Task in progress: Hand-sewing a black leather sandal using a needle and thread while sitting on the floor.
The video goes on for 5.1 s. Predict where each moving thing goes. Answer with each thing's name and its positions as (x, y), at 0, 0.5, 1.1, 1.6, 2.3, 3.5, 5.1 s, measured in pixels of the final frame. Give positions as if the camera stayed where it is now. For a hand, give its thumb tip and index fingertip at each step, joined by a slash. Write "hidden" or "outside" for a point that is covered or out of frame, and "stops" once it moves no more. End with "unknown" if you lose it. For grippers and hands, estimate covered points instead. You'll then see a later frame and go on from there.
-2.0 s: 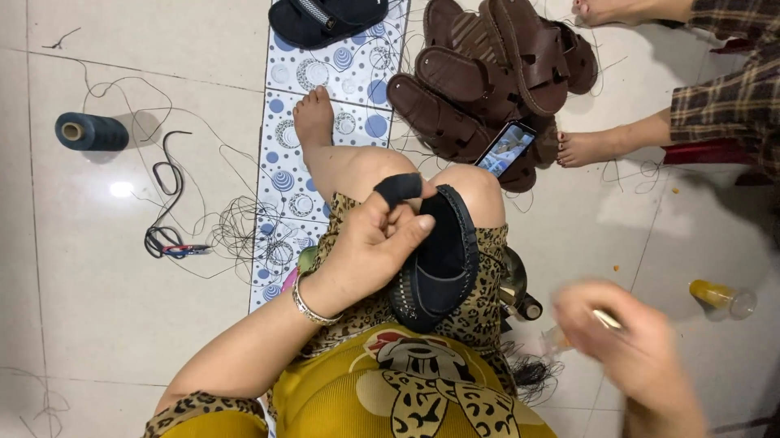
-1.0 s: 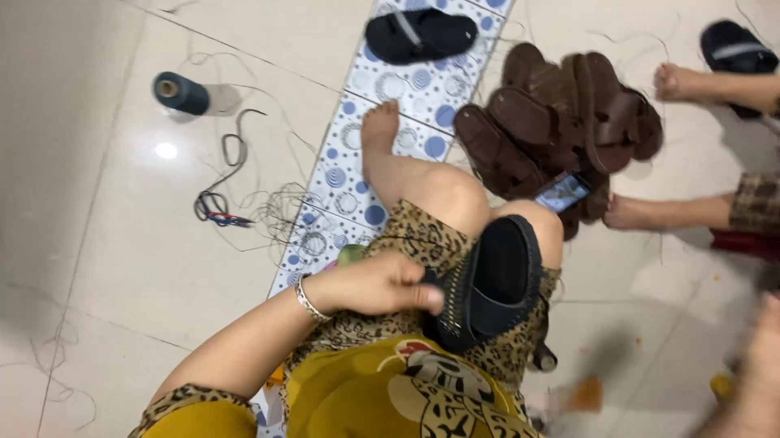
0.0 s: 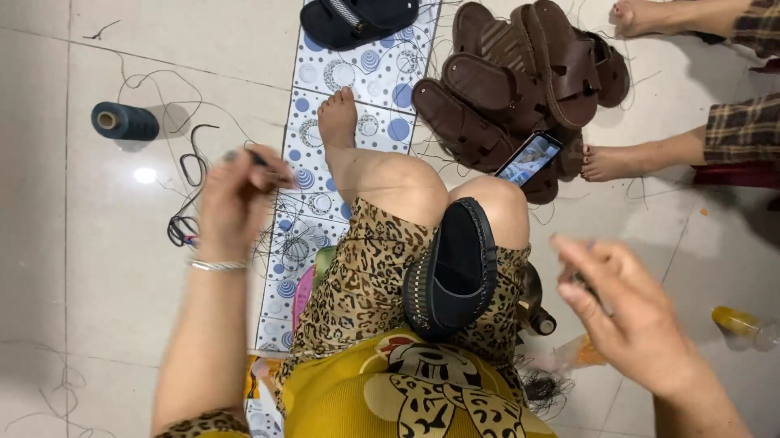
black sandal with studded strap: (451, 270) (440, 276) (464, 266) (455, 279) (433, 275) (453, 272) (453, 272)
sewing awl with metal tip: (580, 283) (525, 278) (522, 272) (516, 275) hidden (570, 305) (601, 267)
dark sewing thread: (366, 213) (456, 266) (466, 268) (474, 270) (519, 268) hidden (408, 211)
left hand: (280, 174)/(288, 176) (463, 256)/(467, 237) (467, 294)/(454, 281) (469, 278)/(462, 271) (453, 233)/(437, 240) (441, 320)/(461, 290) (300, 123)/(334, 183)
right hand: (561, 293)/(554, 241) (544, 312)/(506, 271) (529, 283)/(537, 258) (527, 283)/(528, 260) (661, 291)/(679, 310) (544, 288)/(552, 278) (577, 288)/(573, 232)

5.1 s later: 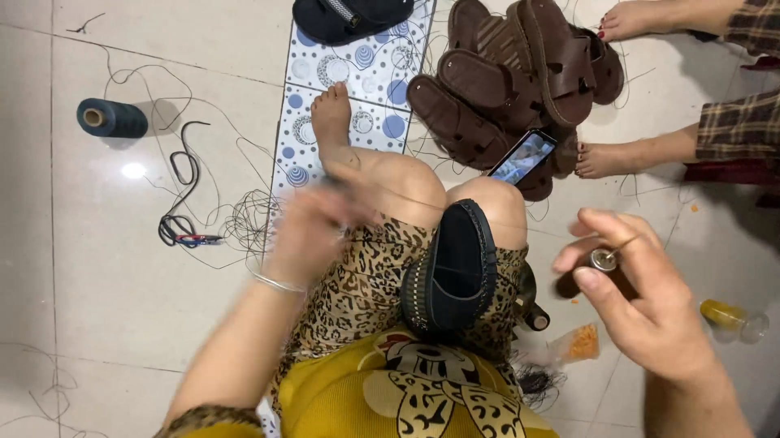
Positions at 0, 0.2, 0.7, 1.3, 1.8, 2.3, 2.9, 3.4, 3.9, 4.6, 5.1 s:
black sandal with studded strap: (451, 270) (451, 270) (446, 267) (459, 238) (453, 259) (479, 260) (478, 266) (485, 270) stops
sewing awl with metal tip: (602, 260) (550, 275) (546, 273) (623, 257) (696, 243) (525, 272) (498, 267) (546, 310) hidden hidden (581, 269)
dark sewing thread: (408, 201) (444, 257) (469, 259) (466, 244) (464, 230) (475, 276) (476, 267) (510, 249) (483, 262) (421, 217) (394, 239)
left hand: (298, 108)/(333, 171) (260, 171)/(250, 175) (475, 246)/(475, 231) (468, 306)/(466, 301) (451, 240)/(440, 244) (470, 284)/(478, 235) (459, 275)/(455, 270) (489, 256)/(460, 269) (442, 267)/(442, 257) (332, 87)/(358, 125) (317, 189)/(323, 204)
right hand: (578, 281)/(576, 225) (554, 298)/(525, 259) (539, 326)/(517, 257) (511, 279)/(510, 259) (676, 268)/(662, 225) (545, 295)/(510, 263) (524, 285)/(513, 253) (539, 268)/(528, 297) (565, 230)/(567, 246) (543, 267)/(527, 308) (555, 280)/(543, 229)

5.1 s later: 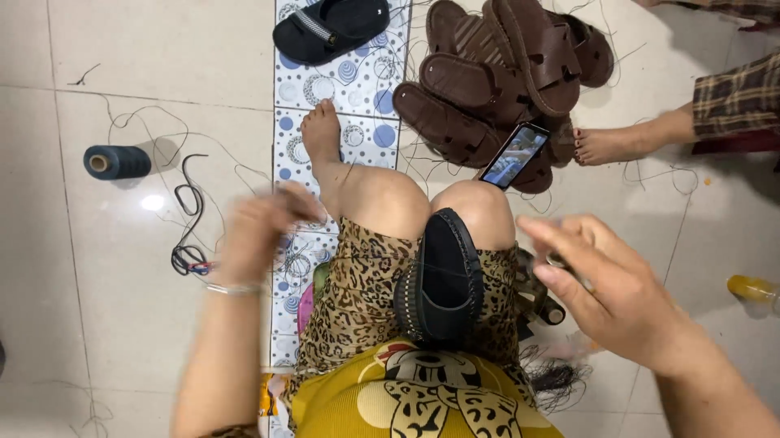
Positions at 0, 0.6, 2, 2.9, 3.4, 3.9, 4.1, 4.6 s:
black sandal with studded strap: (440, 279) (434, 284) (453, 292) (440, 282) (440, 282) (440, 282) (440, 282) (444, 291)
sewing awl with metal tip: (558, 262) (534, 274) (549, 314) (568, 252) (553, 260) (535, 269) (498, 275) (477, 266)
dark sewing thread: (384, 249) (455, 270) (485, 253) (430, 232) (398, 219) (431, 264) (439, 272) hidden
left hand: (303, 211)/(311, 224) (458, 253)/(450, 239) (457, 265)/(450, 265) (411, 273)/(435, 266) (342, 129)/(364, 128) (223, 196)/(223, 200) (300, 200)/(281, 186) (471, 293)/(449, 228)
right hand: (535, 275)/(516, 226) (559, 305)/(499, 255) (519, 274)/(519, 308) (553, 244)/(541, 200) (526, 219)/(518, 259) (536, 291)/(504, 255) (532, 302)/(489, 269) (514, 280)/(501, 262)

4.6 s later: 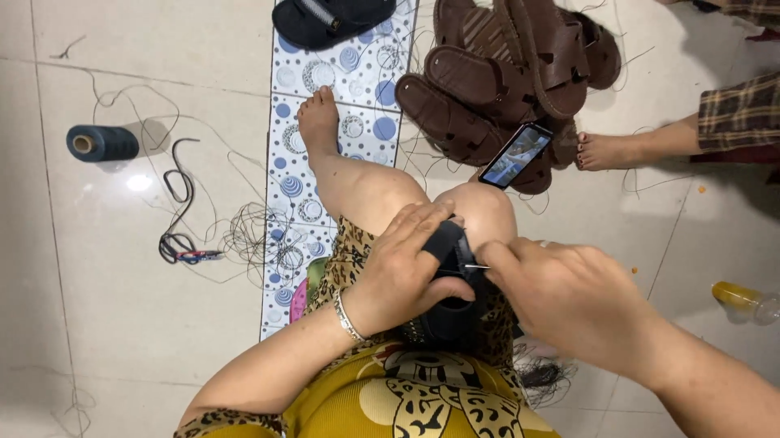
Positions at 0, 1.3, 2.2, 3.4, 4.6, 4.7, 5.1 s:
black sandal with studded strap: (448, 290) (450, 265) (461, 280) (440, 287) (500, 267) (505, 281) (523, 244)
sewing awl with metal tip: (483, 266) hidden (566, 266) (529, 298) (602, 282) (619, 294) (599, 298)
dark sewing thread: hidden hidden (501, 273) (357, 210) (394, 271) (418, 279) (411, 234)
left hand: (475, 293)/(456, 228) (454, 295)/(444, 308) (477, 286)/(458, 263) (287, 173)/(325, 163) (276, 244)/(313, 260) (291, 256)/(328, 272) (269, 245)/(289, 253)
right hand: (519, 282)/(507, 263) (531, 320)/(498, 269) (547, 271)/(531, 268) (494, 298)/(481, 289) (582, 273)/(616, 206) (606, 282)/(639, 214) (564, 279)/(618, 232)

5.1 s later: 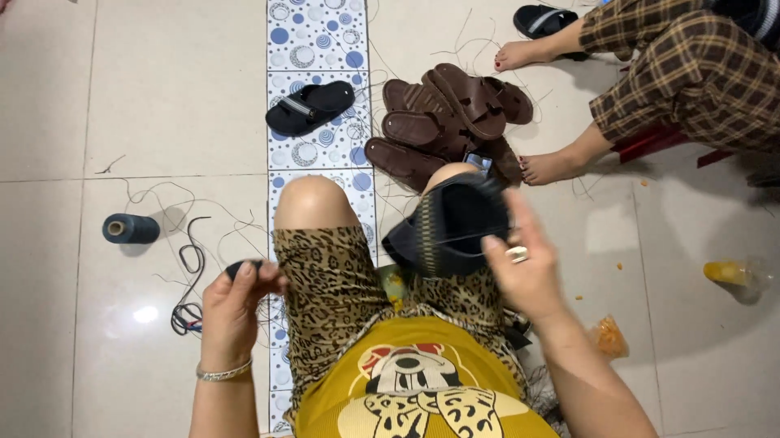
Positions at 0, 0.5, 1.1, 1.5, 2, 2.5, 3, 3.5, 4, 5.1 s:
black sandal with studded strap: (448, 227) (414, 252) (405, 264) (399, 256) (400, 255) (408, 252) (404, 256) stops
sewing awl with metal tip: (517, 254) (496, 252) (460, 262) (421, 260) (414, 258) (427, 256) (482, 272) (477, 276) (474, 279) (453, 261)
dark sewing thread: (366, 246) hidden hidden hidden (356, 233) (412, 258) (433, 268) (400, 280) (315, 239) (393, 290)
left hand: (248, 266)/(266, 273) (329, 244)/(313, 222) (406, 244)/(399, 235) (386, 234)/(374, 233) (393, 286)/(385, 285) (406, 275)/(409, 257) (413, 277)/(397, 284) (384, 272)/(394, 279) (288, 221)/(311, 225) (202, 259)/(184, 260)
right hand: (487, 247)/(510, 199) (494, 262)/(486, 225) (471, 277)/(436, 247) (431, 259)/(428, 253) (426, 265)/(426, 249) (444, 266)/(434, 232) (460, 276)/(451, 277) (422, 282)/(416, 274) (459, 274)/(457, 240) (464, 282)/(434, 259)

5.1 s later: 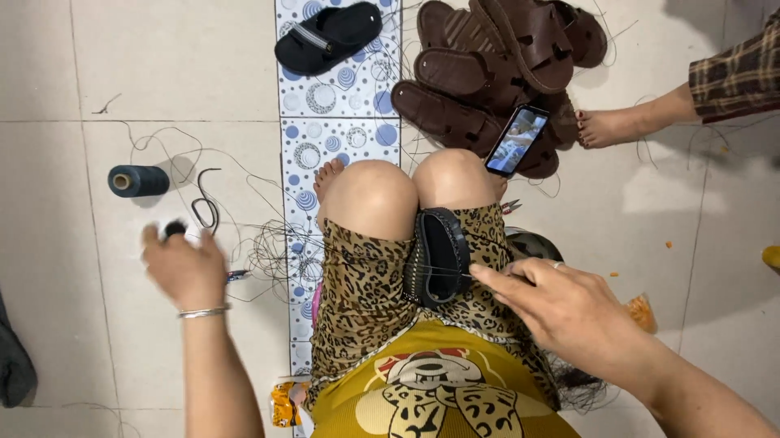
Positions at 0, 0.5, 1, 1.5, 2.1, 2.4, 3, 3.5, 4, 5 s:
black sandal with studded strap: (438, 257) (453, 260) (447, 257) (445, 261) (435, 263) (435, 263) (435, 263) (435, 263) (435, 263) (431, 255)
sewing awl with metal tip: (502, 275) (517, 280) (467, 272) (536, 275) (518, 304) (519, 307) (519, 313) (552, 259) (511, 265) hidden
dark sewing thread: (420, 268) hidden hidden hidden (449, 278) (533, 234) (374, 246) (402, 254) (429, 262) hidden
left hand: (209, 233)/(189, 233) (468, 283)/(451, 210) (454, 316)/(457, 304) (449, 281)/(456, 255) (417, 275)/(412, 235) (403, 300)/(398, 290) (265, 170)/(305, 192) (378, 273)/(388, 255) (361, 228)/(346, 211) (427, 304)/(425, 288)
right hand: (512, 301)/(479, 272) (526, 298)/(487, 258) (488, 280)/(481, 252) (557, 308)/(528, 263) (495, 314)/(474, 299) (613, 206)/(618, 208) (523, 272)/(502, 303) (522, 288)/(517, 235) (521, 286)/(477, 257) (467, 279)/(469, 269)

